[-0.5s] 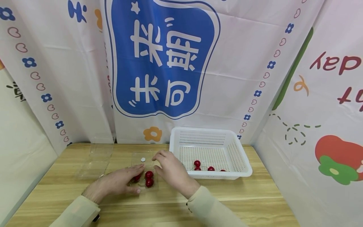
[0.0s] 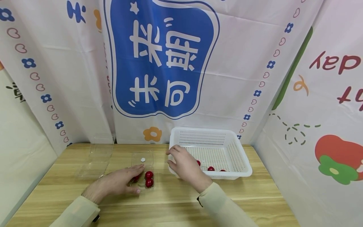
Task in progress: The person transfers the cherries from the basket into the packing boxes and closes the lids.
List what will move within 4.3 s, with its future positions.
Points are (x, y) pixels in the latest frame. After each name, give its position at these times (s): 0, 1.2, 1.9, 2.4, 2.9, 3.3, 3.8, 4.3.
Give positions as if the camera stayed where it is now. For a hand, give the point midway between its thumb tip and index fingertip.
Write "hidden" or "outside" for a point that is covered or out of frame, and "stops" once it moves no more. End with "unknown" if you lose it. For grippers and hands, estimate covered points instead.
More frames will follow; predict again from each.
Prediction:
red cherry: (223, 170) (223, 170) (223, 170) (223, 168) (222, 167) (222, 165) (221, 160) (214, 157)
right hand: (162, 158) (189, 157) (203, 162) (211, 166) (216, 169) (218, 170) (216, 166) (207, 162)

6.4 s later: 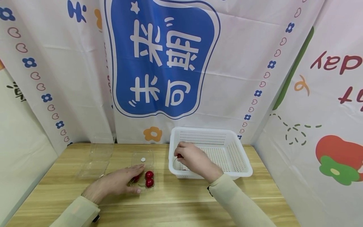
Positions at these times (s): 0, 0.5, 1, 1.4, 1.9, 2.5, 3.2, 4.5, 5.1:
red cherry: (179, 156) (172, 156) (162, 161) (156, 166) (150, 172) (145, 176) (141, 181) stops
right hand: (171, 158) (164, 159) (154, 164) (149, 168) (142, 174) (138, 177) (138, 181) (146, 183) (146, 183)

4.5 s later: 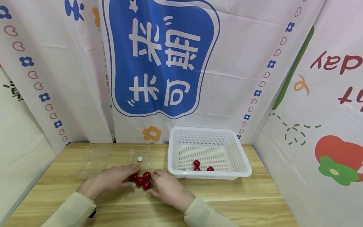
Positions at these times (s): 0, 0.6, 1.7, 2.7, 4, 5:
left hand: (135, 175) (135, 156) (133, 150) (132, 148) (136, 168) (139, 184)

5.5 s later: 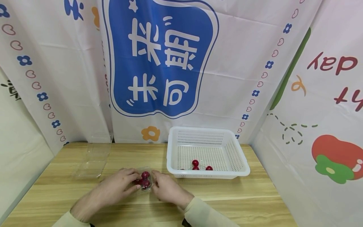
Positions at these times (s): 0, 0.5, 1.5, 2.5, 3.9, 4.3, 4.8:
left hand: (138, 183) (135, 186) (125, 178) (124, 177) (128, 176) (128, 178) (142, 183)

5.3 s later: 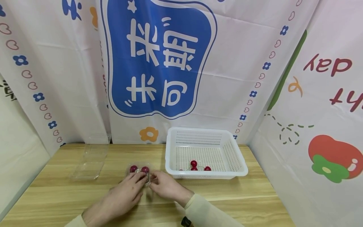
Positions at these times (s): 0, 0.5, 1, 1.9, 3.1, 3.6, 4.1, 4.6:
clear clamshell box with white sticker: (138, 175) (135, 169) (128, 161) (124, 152) stops
left hand: (141, 184) (137, 178) (130, 168) (127, 157) (106, 161) (97, 174) (90, 178) (91, 179)
right hand: (144, 178) (144, 180) (146, 181) (145, 182) (138, 187) stops

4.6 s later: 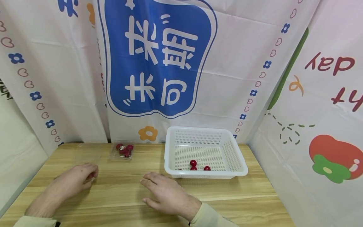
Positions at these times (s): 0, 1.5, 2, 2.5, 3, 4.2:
empty clear clamshell box: (89, 159) (97, 158) (111, 161) (125, 163) (139, 167) (145, 166)
left hand: (90, 179) (108, 172) (123, 177) (134, 184) (145, 190) (147, 178)
right hand: (137, 189) (139, 185) (146, 177) (163, 168) (177, 171) (178, 175)

